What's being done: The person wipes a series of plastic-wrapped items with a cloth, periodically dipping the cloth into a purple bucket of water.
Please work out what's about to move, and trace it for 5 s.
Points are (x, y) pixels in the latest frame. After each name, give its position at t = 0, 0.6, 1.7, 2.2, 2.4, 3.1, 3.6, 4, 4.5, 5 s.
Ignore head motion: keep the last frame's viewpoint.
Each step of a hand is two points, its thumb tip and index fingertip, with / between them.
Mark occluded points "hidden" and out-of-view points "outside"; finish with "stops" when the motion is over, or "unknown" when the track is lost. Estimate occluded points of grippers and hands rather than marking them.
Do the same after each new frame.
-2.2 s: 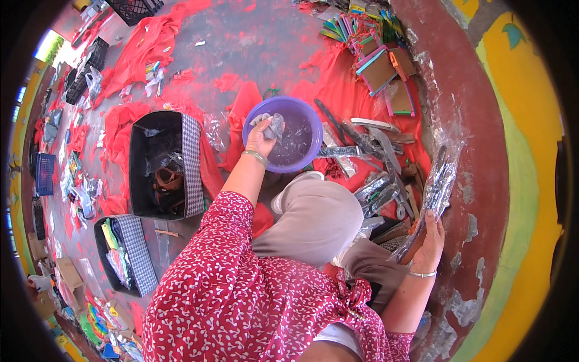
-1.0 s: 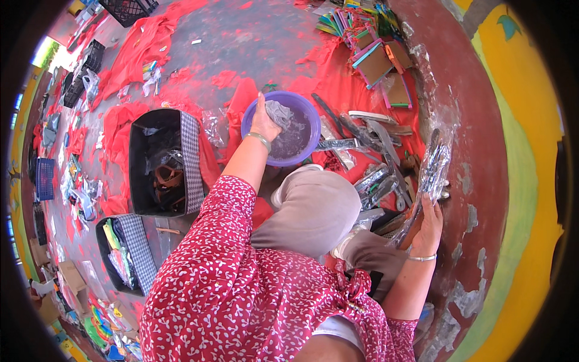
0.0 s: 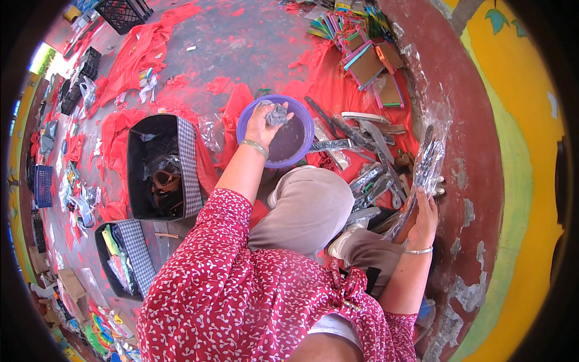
grey cloth: (276, 116) (268, 113) (246, 94) (270, 46) (301, 47) (335, 89) (337, 92) (347, 98) (403, 142) (397, 185)
plastic-wrapped brown belt: (424, 179) (424, 180) (470, 286) (397, 275) (378, 277) (392, 263) (381, 270) (378, 267) hidden hidden
left hand: (273, 105)/(269, 100) (266, 89)/(266, 99) (252, 79)/(249, 85) (279, 33)/(282, 36) (308, 34)/(310, 35) (342, 74)/(342, 78) (346, 78)/(344, 80) (357, 85)/(356, 86) (408, 125)/(411, 125) (385, 188)/(385, 172)
right hand: (423, 186)/(419, 188) (423, 187)/(418, 188) (451, 304)/(452, 301) (390, 300)/(397, 299) (378, 299)/(388, 295) (392, 276)/(394, 274) (372, 273)/(387, 262) (367, 275)/(380, 262) (417, 183)/(432, 168) (425, 187)/(426, 182)

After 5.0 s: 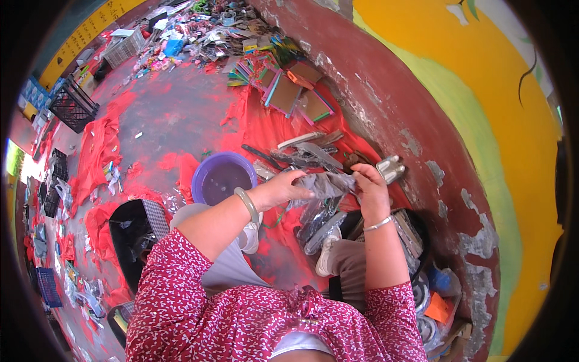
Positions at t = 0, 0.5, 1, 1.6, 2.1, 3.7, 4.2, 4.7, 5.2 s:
grey cloth: (326, 186) (343, 185) (326, 180) (339, 171) (397, 175) (351, 176) (371, 170) (394, 167) (378, 169)
plastic-wrapped black belt: (278, 180) (278, 180) (278, 180) (278, 180) (282, 175) (331, 129) (347, 164) (346, 173) (323, 171)
left hand: (313, 193)/(312, 179) (344, 197)/(348, 170) (321, 165)/(323, 160) (352, 216)/(366, 206) (260, 178)/(260, 175) (326, 154)/(328, 147) (347, 182)/(345, 181) (333, 193)/(332, 194) (340, 178)/(344, 169)
right hand: (355, 174)/(353, 169) (352, 168)/(351, 161) (343, 185)/(342, 167) (327, 162)/(330, 150) (380, 160)/(374, 154) (331, 167)/(336, 167) (354, 149)/(359, 149) (394, 138)/(390, 141) (371, 148)/(371, 146)

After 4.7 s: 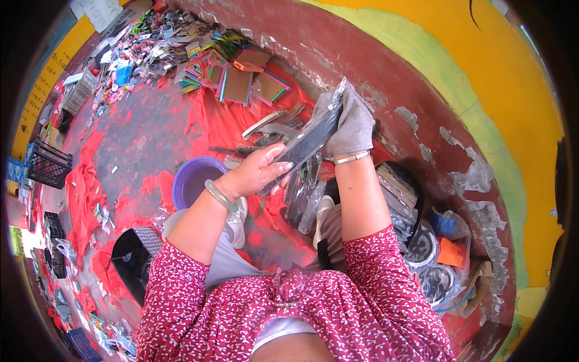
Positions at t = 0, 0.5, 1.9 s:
grey cloth: (351, 122) (332, 129) (334, 134)
plastic-wrapped black belt: (308, 142) (284, 147) (291, 161)
left hand: (289, 166)/(291, 166) (294, 149)/(299, 139) (302, 158)/(305, 156)
right hand: (343, 92)/(339, 97) (318, 109)/(319, 108) (340, 96)/(317, 107)

